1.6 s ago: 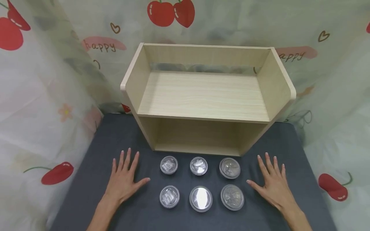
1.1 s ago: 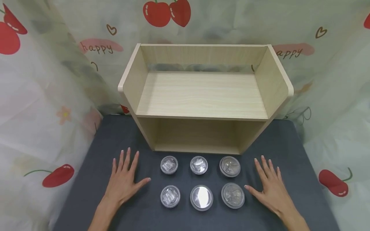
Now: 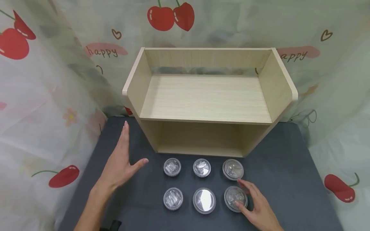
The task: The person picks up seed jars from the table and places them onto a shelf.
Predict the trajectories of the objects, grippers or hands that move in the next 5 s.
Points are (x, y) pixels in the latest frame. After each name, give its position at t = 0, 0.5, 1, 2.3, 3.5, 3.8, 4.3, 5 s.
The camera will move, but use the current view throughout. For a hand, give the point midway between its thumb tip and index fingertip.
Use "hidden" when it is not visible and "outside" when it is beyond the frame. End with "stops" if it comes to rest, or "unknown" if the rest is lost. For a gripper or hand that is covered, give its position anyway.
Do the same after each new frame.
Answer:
large clear lidded seed jar: (235, 199) (235, 199) (235, 199) (232, 181) (214, 147) (204, 133) (191, 116) (176, 95)
left hand: (140, 142) (139, 131) (136, 119) (131, 91) (133, 77) stops
right hand: (235, 188) (233, 191) (230, 193) (229, 178) (212, 144) (203, 132) (192, 114) (177, 93)

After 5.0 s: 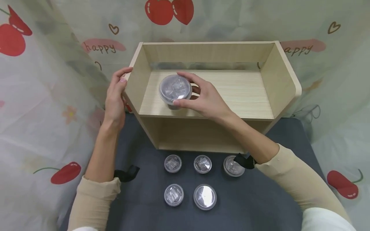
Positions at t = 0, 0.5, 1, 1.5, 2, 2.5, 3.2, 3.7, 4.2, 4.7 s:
large clear lidded seed jar: (176, 91) (169, 85) (162, 87) stops
right hand: (176, 90) (171, 82) (164, 81) (163, 83) (163, 81) (174, 80) (197, 95) (212, 112) (224, 128) (231, 141)

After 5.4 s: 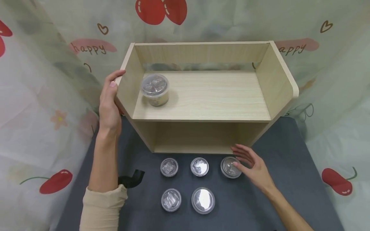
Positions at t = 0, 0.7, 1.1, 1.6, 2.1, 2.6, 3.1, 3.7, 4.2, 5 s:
large clear lidded seed jar: (231, 167) (231, 167) (231, 167) (230, 167) (230, 167) (231, 165) (231, 162) (234, 155) (234, 147) (228, 124)
right hand: (233, 153) (234, 161) (232, 162) (229, 164) (228, 164) (230, 161) (230, 158) (232, 151) (232, 144) (227, 121)

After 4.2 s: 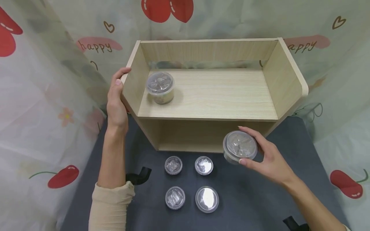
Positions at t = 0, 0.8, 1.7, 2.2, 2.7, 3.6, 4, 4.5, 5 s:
large clear lidded seed jar: (240, 147) (235, 123) (218, 92) (212, 85) (207, 86) stops
right hand: (238, 144) (233, 120) (216, 90) (212, 82) (207, 81) (207, 81) (213, 82) (219, 93) (222, 114)

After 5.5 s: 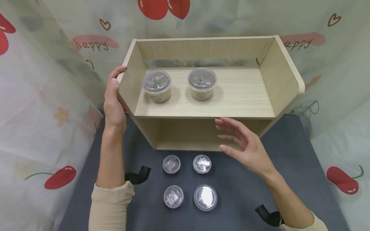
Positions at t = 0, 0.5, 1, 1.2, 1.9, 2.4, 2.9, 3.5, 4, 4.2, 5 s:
large clear lidded seed jar: (205, 198) (205, 198) (205, 198) (205, 198) (205, 198) (205, 198) (205, 198) (207, 196) (211, 188) (215, 182) (232, 151)
right hand: (220, 133) (220, 152) (217, 167) (213, 172) (203, 185) (201, 190) (201, 194) (203, 192) (208, 183) (211, 178) (228, 147)

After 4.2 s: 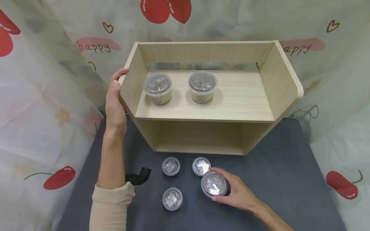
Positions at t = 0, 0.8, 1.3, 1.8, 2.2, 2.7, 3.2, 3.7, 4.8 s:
large clear lidded seed jar: (214, 184) (231, 153) (239, 139) (246, 122) (244, 104) (242, 91) (240, 88) stops
left hand: (125, 78) (125, 78) (125, 78) (125, 77) (125, 78) (125, 78) (125, 78) (123, 76) (121, 97)
right hand: (211, 180) (227, 150) (234, 138) (242, 117) (241, 101) (241, 86) (240, 82) (243, 79) (268, 69)

